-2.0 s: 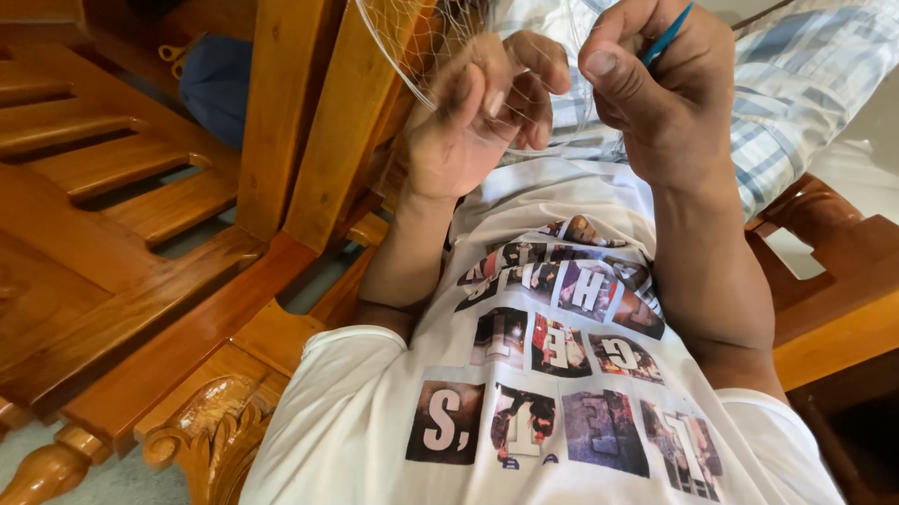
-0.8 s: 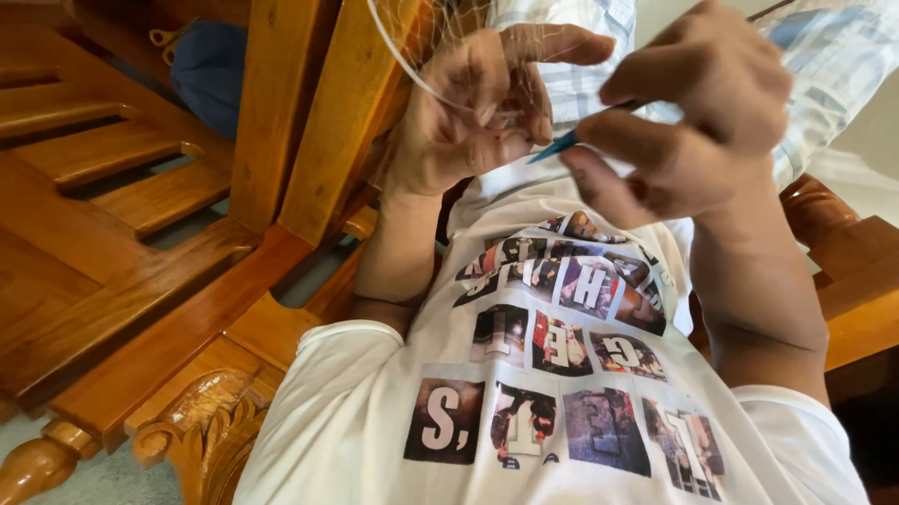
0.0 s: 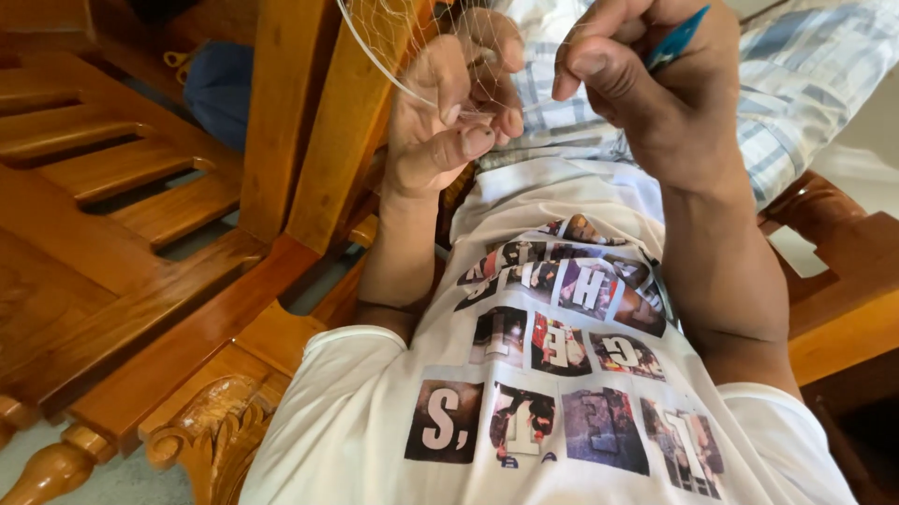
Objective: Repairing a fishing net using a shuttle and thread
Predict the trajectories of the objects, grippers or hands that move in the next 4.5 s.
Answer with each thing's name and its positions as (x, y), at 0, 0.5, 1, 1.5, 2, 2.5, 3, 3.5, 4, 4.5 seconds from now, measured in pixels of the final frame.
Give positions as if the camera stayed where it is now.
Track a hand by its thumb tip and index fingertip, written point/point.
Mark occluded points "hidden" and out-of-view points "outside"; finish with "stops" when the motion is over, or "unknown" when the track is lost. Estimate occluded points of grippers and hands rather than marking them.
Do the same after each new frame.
teal netting shuttle: (660, 53) (662, 61) (620, 82) (578, 103) (543, 125) (554, 85) (565, 45) (615, 95) (775, 148) (693, 192)
clear fishing net with white edge cord: (428, 42) (437, 52) (429, 62) (424, 57) (386, 34) (385, 35) (418, 35) (440, 40) (438, 60) (419, 73)
left hand: (485, 139)/(453, 118) (491, 159)/(471, 123) (512, 156)/(474, 129) (515, 142)/(475, 126) (488, 157)/(456, 118) (442, 79)/(479, 86) (500, 66)/(494, 107) (522, 76)/(518, 107) (552, 119)/(497, 114) (531, 113)/(474, 113)
right hand: (578, 52)/(569, 69) (588, 48)/(580, 61) (717, 95)/(664, 63) (582, 113)/(603, 106) (509, 164)/(515, 187) (494, 363)/(488, 371) outside/(607, 53) (595, 86)/(597, 101) (842, 222)/(817, 279) (623, 172)/(611, 169)

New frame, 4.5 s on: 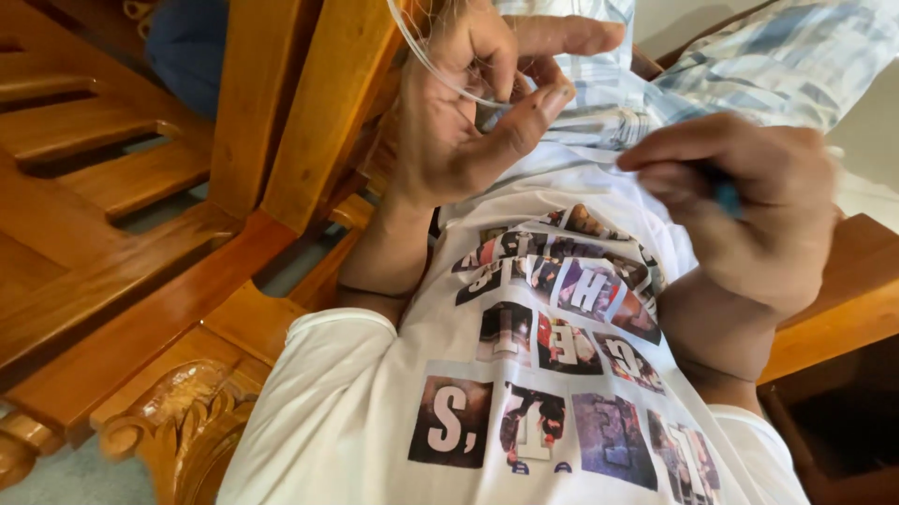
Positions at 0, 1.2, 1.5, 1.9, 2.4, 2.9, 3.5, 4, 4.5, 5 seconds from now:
teal netting shuttle: (716, 187) (781, 165) (782, 159) (685, 240) (659, 95) (674, 80) (671, 72) (631, 58) (677, 34) (555, 218)
clear fishing net with white edge cord: (442, 35) (467, 39) (468, 39) (465, 35) (463, 23) outside outside outside outside outside
left hand: (562, 90)/(501, 86) (602, 85)/(539, 93) (601, 77)/(538, 94) (613, 93)/(531, 82) (573, 91)/(519, 76) (570, 69)/(560, 87) (583, 72)/(556, 117) (550, 25)/(547, 75) (589, 38)/(579, 67) (571, 132)/(573, 17)
right hand: (644, 162)/(631, 158) (686, 127)/(647, 85) (684, 119)/(647, 70) (635, 242)/(587, 210) (657, 97)/(649, 26) (661, 64)/(666, 69) (679, 66)/(676, 62) (611, 76)/(656, 46) (647, 102)/(670, 88) (542, 214)/(553, 185)

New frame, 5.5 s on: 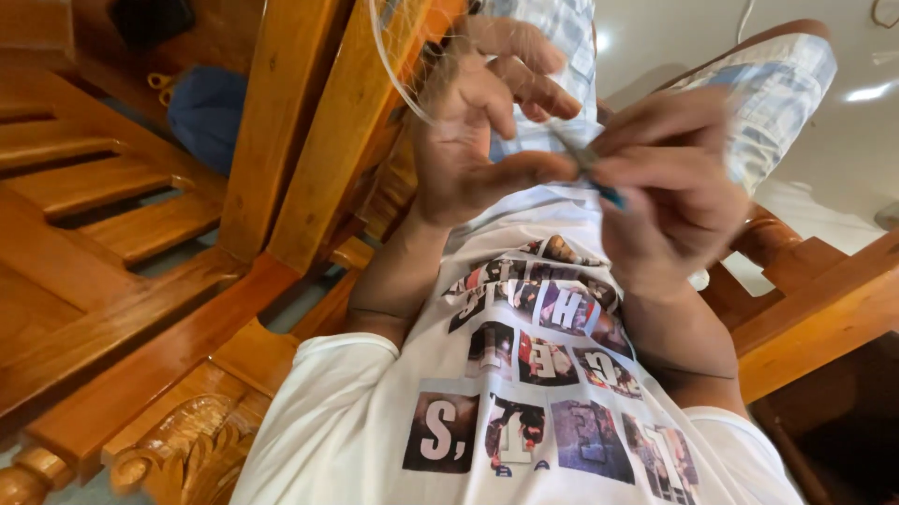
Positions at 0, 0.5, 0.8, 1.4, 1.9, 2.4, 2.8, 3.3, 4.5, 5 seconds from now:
teal netting shuttle: (583, 163) (641, 138) (697, 161) (670, 197) outside (435, 19) (576, 25) (689, 145) (639, 157) (633, 149)
clear fishing net with white edge cord: (428, 49) (440, 90) (435, 95) (419, 86) outside outside (346, 10) (414, 53) (443, 50) (428, 36)
blue-handled scissors: outside outside outside outside outside outside (488, 14) (601, 118) (579, 114) (578, 121)
left hand: (566, 173)/(509, 137) (554, 146)/(509, 149) (557, 153)/(508, 157) (543, 118)/(495, 147) (374, 14)/(363, 37) (363, 3)/(349, 30) (429, 57)/(402, 71) (516, 125)/(488, 130) (526, 131)/(487, 131) (519, 121)/(480, 124)
right hand: (640, 188)/(614, 171) (580, 144)/(609, 116) (648, 165)/(628, 149) (603, 179)/(583, 181) outside outside outside/(535, 1) (594, 136)/(601, 130) (543, 132)/(558, 107) (539, 122)/(557, 94)

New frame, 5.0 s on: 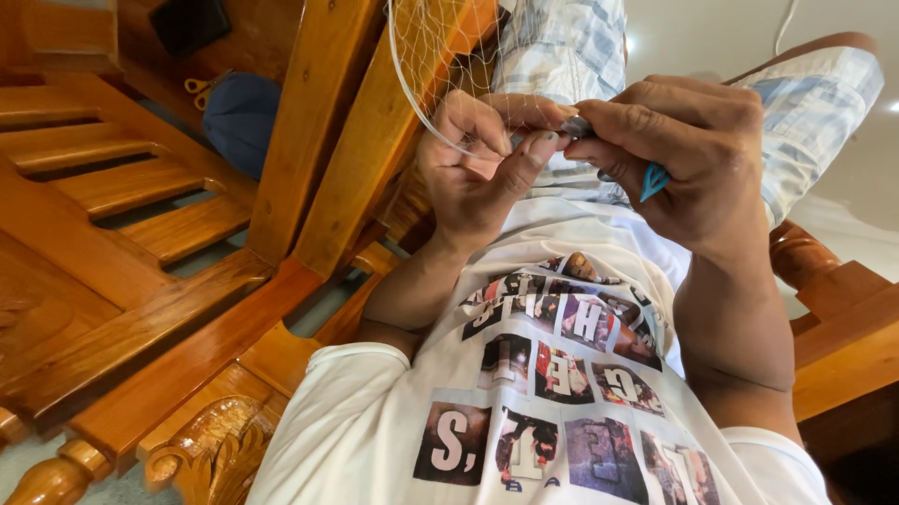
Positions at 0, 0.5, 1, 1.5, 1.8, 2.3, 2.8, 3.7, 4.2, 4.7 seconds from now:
teal netting shuttle: (656, 177) (705, 133) (678, 216) (637, 227) (647, 204) (648, 205) (650, 198) (634, 174) (592, 30) (642, 38)
clear fishing net with white edge cord: (457, 63) (452, 75) (438, 103) (445, 107) (448, 97) (432, 99) (445, 101) (410, 66) (394, 9) (400, 9)
blue-handled scissors: (601, 151) (628, 147) (583, 177) (553, 179) (561, 172) (560, 174) (559, 169) (604, 176) (550, 138) (570, 145)
left hand: (543, 146)/(504, 148) (510, 169)/(520, 167) (494, 207)/(494, 200) (498, 210)/(508, 205) (502, 203)/(519, 184) (504, 203)/(503, 194) (499, 198)/(511, 182) (455, 172)/(487, 172) (410, 115)/(410, 131) (408, 108)/(414, 125)
right hand: (562, 148)/(581, 121) (617, 112)/(620, 113) (577, 173)/(581, 164) (532, 193)/(558, 161) (553, 189)/(562, 153) (555, 192)/(557, 155) (553, 187)/(554, 147) (567, 131)/(558, 126) (535, 40)/(523, 50) (563, 33)/(581, 59)

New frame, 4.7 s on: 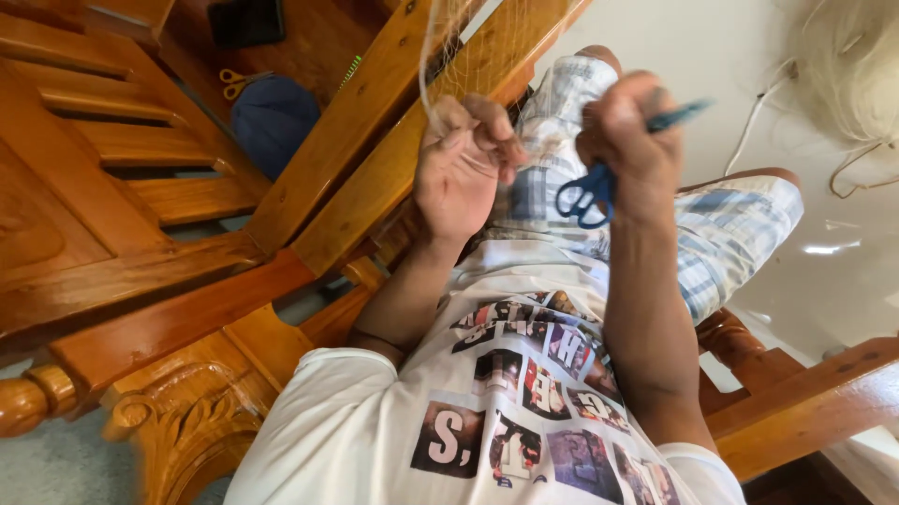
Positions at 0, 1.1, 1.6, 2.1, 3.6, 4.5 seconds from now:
teal netting shuttle: (660, 121) (657, 166) (596, 189) (606, 185) (525, 20) (529, 76)
clear fishing net with white edge cord: (485, 56) (478, 83) (472, 90) (425, 43) (323, 1) (383, 22)
blue-handled scissors: (597, 185) (593, 201) (571, 226) (572, 217) (429, 57) (440, 12)
left hand: (468, 131)/(468, 146) (525, 165)/(506, 150) (520, 164)/(505, 150) (411, 118)/(394, 106) (305, 50)/(307, 28) outside
right hand: (604, 104)/(611, 127) (611, 136)/(610, 152) (577, 181)/(573, 182) (583, 171)/(577, 169) (493, 18)/(528, 17) (492, 68)/(506, 67)

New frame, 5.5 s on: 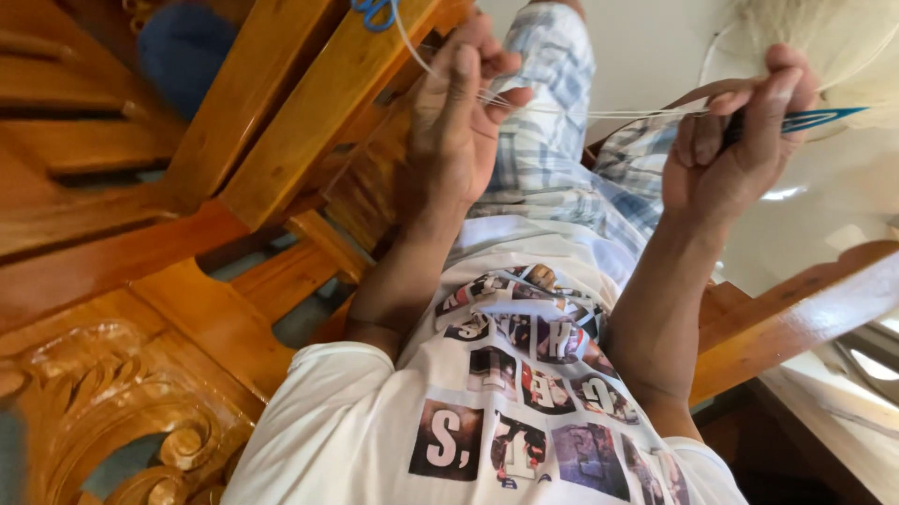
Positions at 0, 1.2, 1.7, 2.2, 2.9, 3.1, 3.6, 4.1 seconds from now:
teal netting shuttle: (787, 122) hidden (588, 116) (620, 154) (617, 187) (614, 189) (600, 133) (557, 136)
clear fishing net with white edge cord: (485, 84) (489, 61) (502, 56) (481, 64) (483, 70) (470, 69) (439, 83) (437, 79)
left hand: (468, 61)/(485, 25) (507, 116)/(488, 117) (560, 160)/(505, 134) (531, 139)/(476, 129) (534, 149)/(481, 148) (525, 148)/(475, 148) (408, 118)/(430, 123) (440, 130)/(427, 107)
right hand: (788, 80)/(772, 57) (795, 72)/(781, 78) (602, 99)/(566, 62) (560, 171)/(575, 138) (534, 169)/(545, 134) (548, 143)/(549, 141) (522, 136)/(524, 135) (483, 135)/(486, 129)

